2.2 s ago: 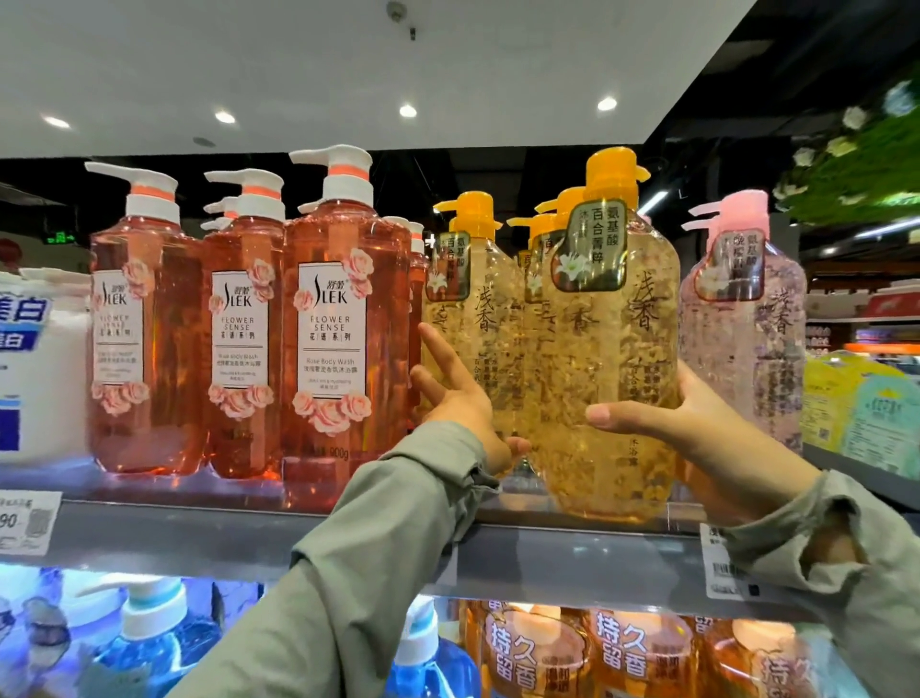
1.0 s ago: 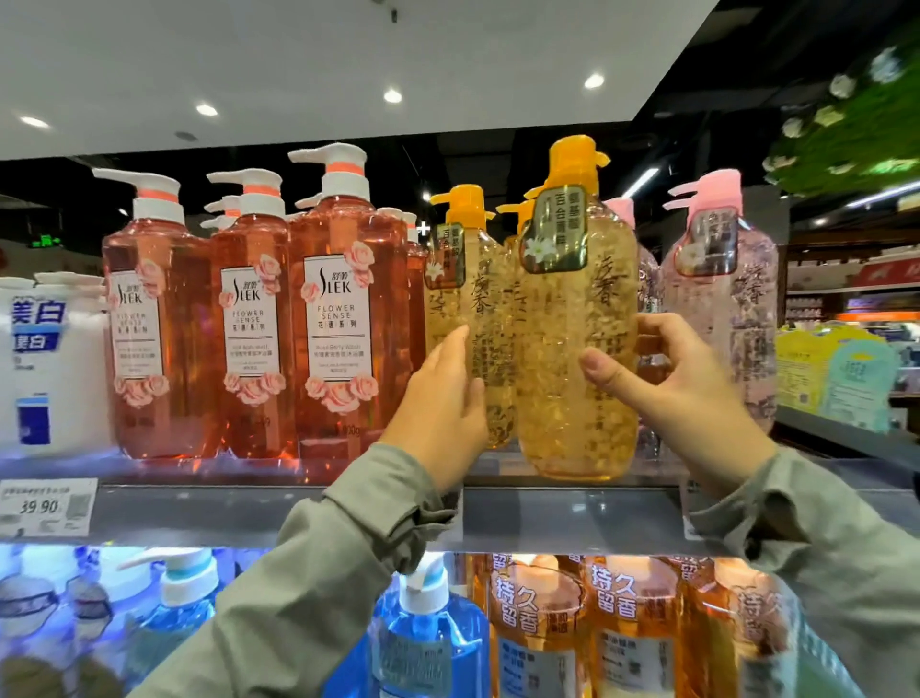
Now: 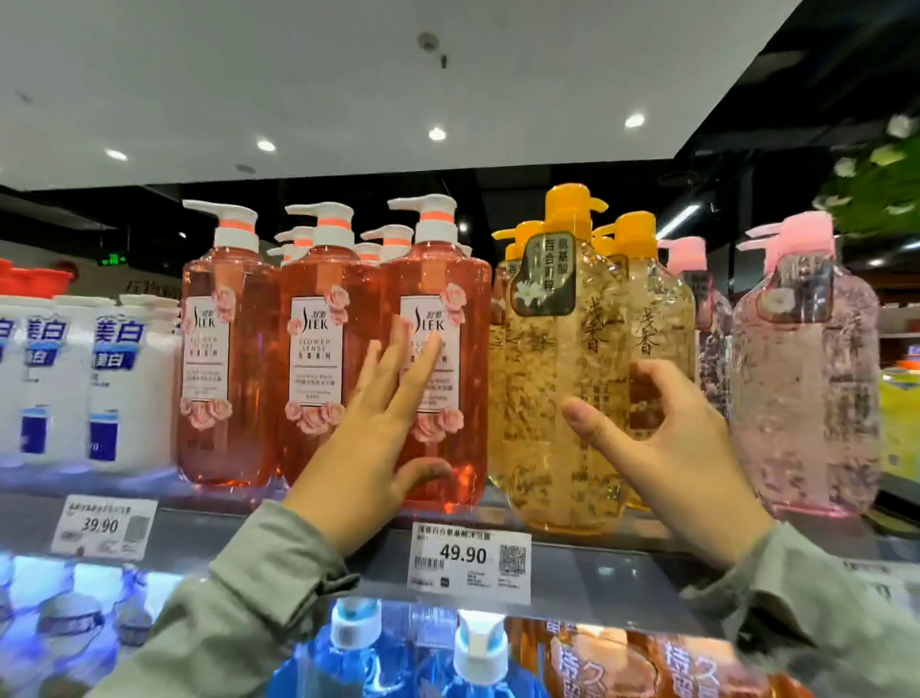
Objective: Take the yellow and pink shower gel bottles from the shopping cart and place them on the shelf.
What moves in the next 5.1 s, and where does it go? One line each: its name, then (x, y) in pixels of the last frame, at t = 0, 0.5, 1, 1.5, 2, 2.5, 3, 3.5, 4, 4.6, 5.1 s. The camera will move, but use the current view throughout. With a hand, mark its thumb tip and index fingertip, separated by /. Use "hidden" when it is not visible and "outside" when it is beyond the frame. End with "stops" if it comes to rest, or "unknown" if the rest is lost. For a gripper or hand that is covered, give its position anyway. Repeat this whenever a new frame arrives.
yellow shower gel pump bottle: (566, 377) (549, 372) stops
pink shower gel pump bottle: (805, 379) (805, 379) (805, 379) (805, 379) (805, 379) (805, 379) (819, 378) (820, 374) (823, 378) (820, 384) (809, 394)
left hand: (451, 462)/(440, 329) (470, 457)/(464, 331) (466, 460)/(459, 347) (515, 449)/(517, 425) (640, 466)/(634, 443) (761, 433)/(745, 409) (775, 418)/(778, 418) (819, 446)/(805, 443) (814, 422)/(775, 368) (864, 446)/(762, 391) (849, 441)/(735, 405)
right hand: (568, 412)/(609, 355) (541, 396)/(599, 345) (543, 402)/(604, 342) (628, 420)/(639, 392) (746, 439)/(740, 402) (826, 415)/(870, 411) (816, 401)/(834, 346) (820, 404)/(820, 362) (839, 407)/(814, 363) (860, 398)/(824, 363) (809, 351)/(821, 356)

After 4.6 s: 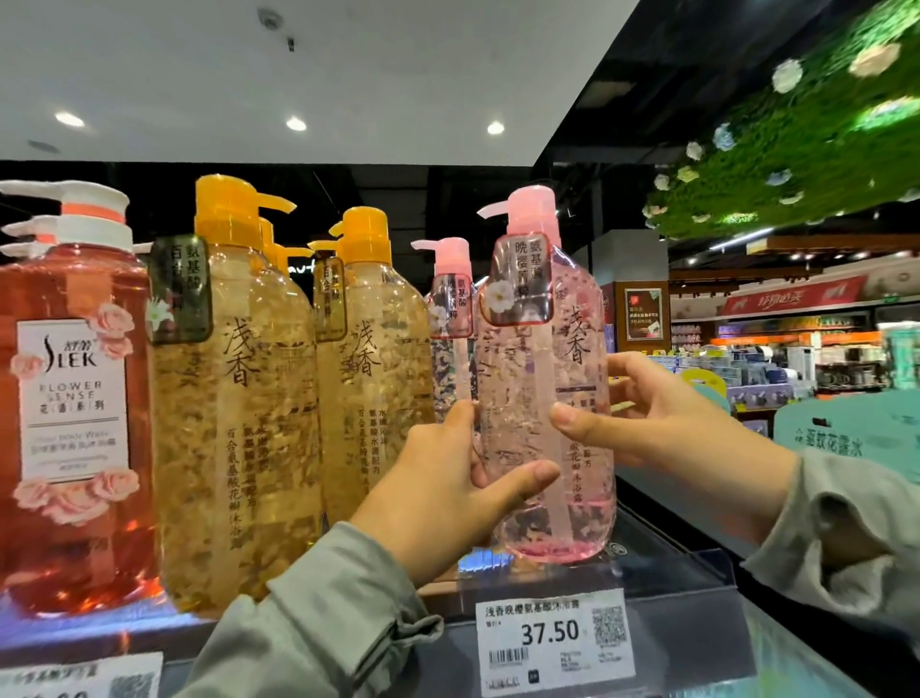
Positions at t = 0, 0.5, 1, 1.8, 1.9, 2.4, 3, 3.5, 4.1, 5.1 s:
pink shower gel pump bottle: (543, 396) (559, 399) (559, 396) (555, 393) (556, 393) (548, 391) (544, 391) (544, 386) (565, 390) (580, 385)
left hand: (561, 467)/(502, 405) (558, 458)/(485, 420) (573, 464)/(503, 381) (566, 460)/(503, 385) (563, 460)/(507, 415) (554, 450)/(494, 401) (547, 447)/(486, 386) (548, 452)/(494, 410) (580, 462)/(502, 403) (603, 481)/(516, 391)
right hand: (554, 414)/(555, 370) (563, 354)/(585, 356) (581, 385)/(585, 391) (578, 365)/(550, 373) (581, 363)/(552, 373) (583, 373)/(546, 381) (585, 375)/(543, 364) (570, 417)/(550, 354) (602, 433)/(545, 360) (605, 490)/(580, 369)

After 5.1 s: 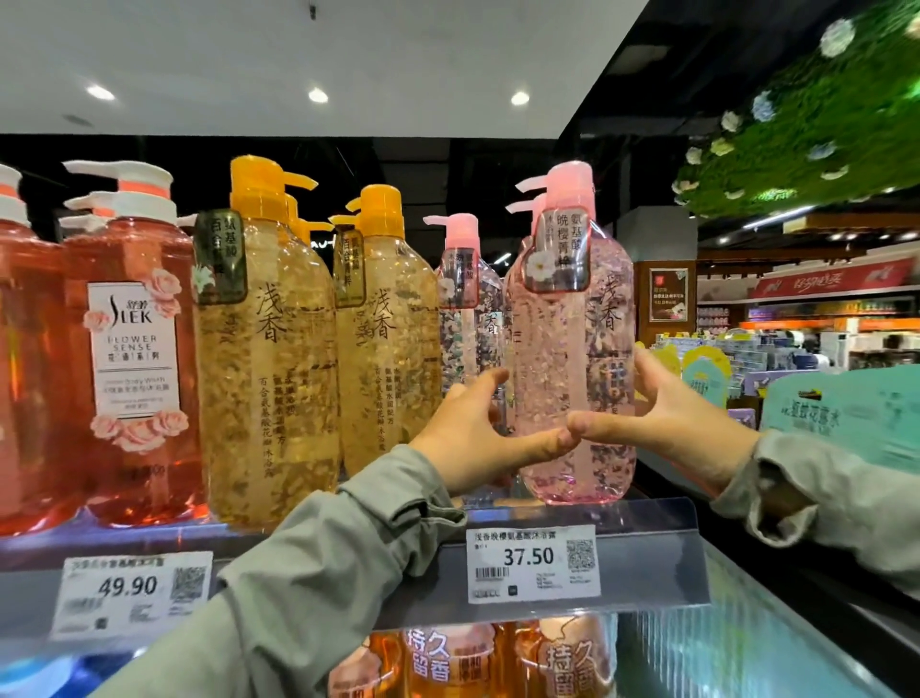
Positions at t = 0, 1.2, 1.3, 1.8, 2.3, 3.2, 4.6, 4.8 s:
pink shower gel pump bottle: (546, 355) (552, 353) (552, 352) (541, 349) (539, 346) (534, 345) (523, 348) (523, 348)
left hand: (584, 434)/(516, 357) (578, 441)/(508, 356) (569, 448)/(499, 355) (565, 455)/(502, 368) (558, 441)/(521, 378) (547, 427)/(521, 402) (483, 374)/(466, 326) (470, 326)/(463, 286)
right hand: (581, 439)/(575, 338) (585, 437)/(582, 343) (591, 431)/(589, 340) (582, 455)/(576, 349) (567, 444)/(572, 353) (555, 428)/(566, 352) (538, 389)/(516, 334) (505, 322)/(484, 275)

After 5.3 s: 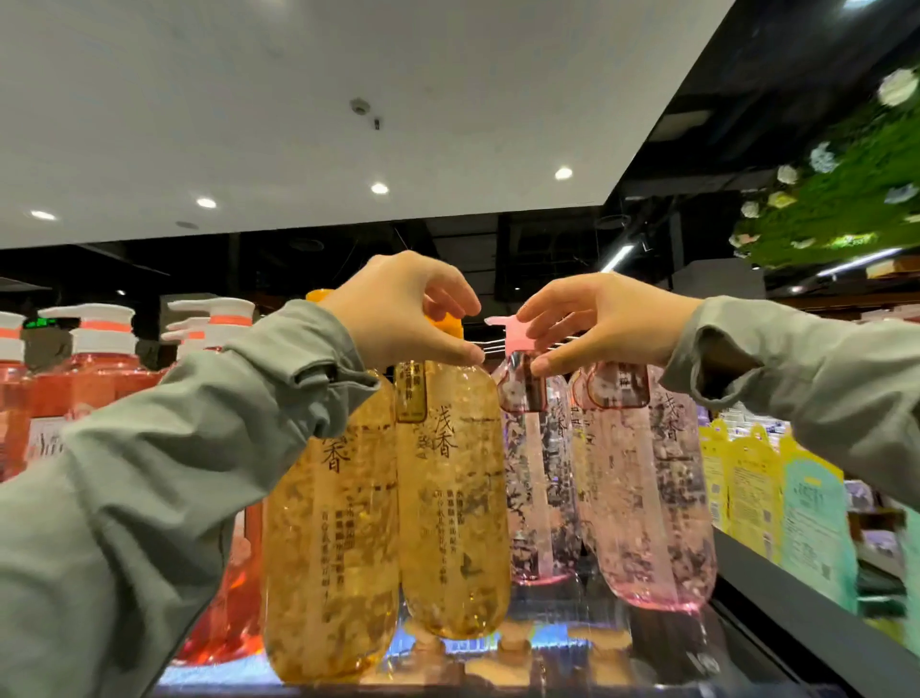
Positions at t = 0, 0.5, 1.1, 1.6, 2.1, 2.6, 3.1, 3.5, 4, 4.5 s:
pink shower gel pump bottle: (535, 461) (535, 461) (531, 453) (537, 457) (548, 465) (569, 480) (640, 498) (625, 500) (624, 497) (676, 489)
left hand: (491, 354)/(488, 311) (487, 350)/(481, 299) (489, 350)/(484, 291) (486, 348)/(483, 301) (491, 355)/(497, 309) (487, 431)/(505, 366) (537, 460)/(554, 397) (528, 485)/(543, 434) (515, 505)/(519, 414) (506, 495)/(473, 396)
right hand: (529, 371)/(512, 323) (512, 360)/(493, 297) (508, 367)/(505, 314) (511, 319)/(531, 309) (522, 321)/(540, 313) (521, 281)/(556, 278) (570, 269)/(599, 267) (558, 280)/(555, 270) (555, 490)/(624, 322) (606, 482)/(680, 322)

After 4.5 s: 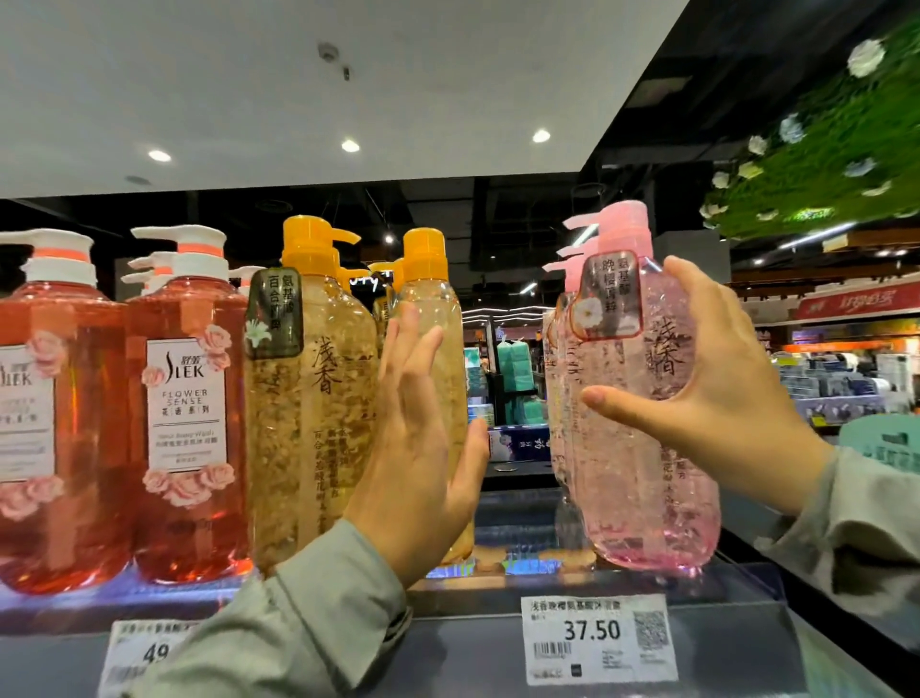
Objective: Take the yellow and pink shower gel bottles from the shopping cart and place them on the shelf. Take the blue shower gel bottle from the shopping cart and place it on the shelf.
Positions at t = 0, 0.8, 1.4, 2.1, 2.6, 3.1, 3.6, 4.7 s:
pink shower gel pump bottle: (641, 406) (637, 401) (636, 400) (635, 398) (613, 404) stops
yellow shower gel pump bottle: (431, 406) (450, 406) (450, 403) (429, 400) (438, 404) stops
left hand: (484, 416)/(453, 322) (485, 399)/(460, 312) (517, 443)/(510, 330) (473, 442)/(481, 372) (472, 453)/(471, 413) (346, 485)/(301, 352) (335, 481)/(268, 355) outside/(177, 648)
right hand: (578, 402)/(652, 252) (588, 391)/(660, 255) (591, 389)/(661, 257) (587, 391)/(661, 255) (564, 413)/(616, 271) (433, 508)/(440, 387) (380, 492)/(424, 417) outside/(275, 651)

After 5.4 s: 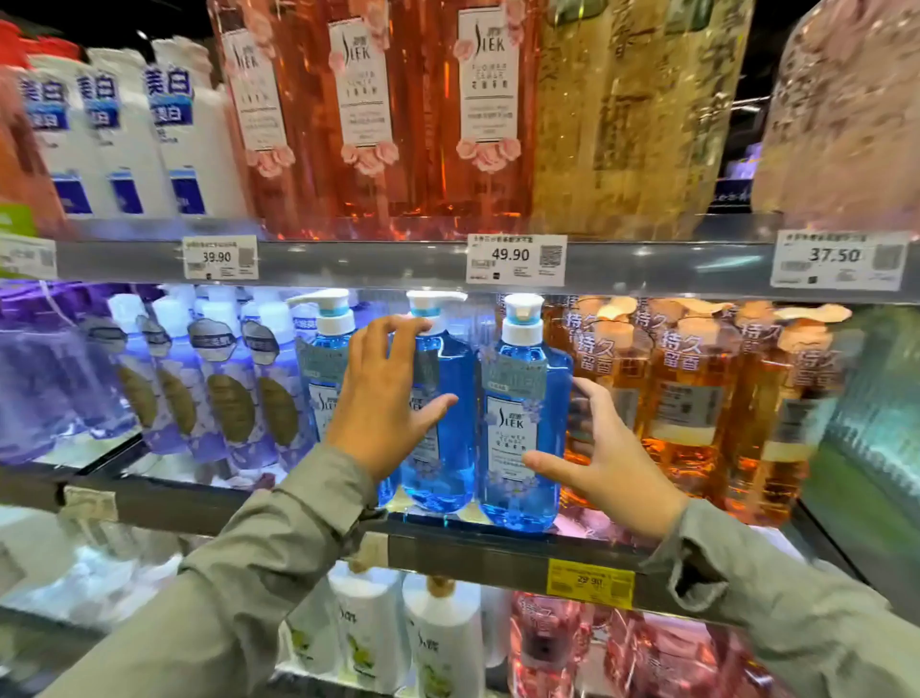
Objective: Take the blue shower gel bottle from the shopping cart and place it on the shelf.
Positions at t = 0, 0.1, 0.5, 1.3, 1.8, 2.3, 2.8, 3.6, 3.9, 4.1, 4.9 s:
blue SLEK shower gel bottle: (341, 410) (341, 410) (341, 410) (341, 410) (341, 410) (341, 410) (341, 410) (342, 418) (338, 419) (337, 424) (330, 432)
left hand: (454, 399)/(431, 333) (453, 411)/(431, 325) (472, 423)/(446, 311) (480, 414)/(453, 339) (474, 414)/(446, 347) (476, 409)/(445, 341) (464, 424)/(467, 316) (374, 429)/(304, 359) (378, 442)/(303, 369) (379, 446)/(295, 370) (346, 438)/(332, 421)
right hand: (523, 455)/(552, 375) (515, 449)/(540, 380) (515, 434)/(527, 383) (516, 432)/(533, 389) (520, 437)/(536, 391) (516, 437)/(542, 379) (512, 455)/(545, 405) (441, 450)/(465, 439) (426, 447)/(445, 443) (422, 452)/(442, 444) (422, 434)/(437, 429)

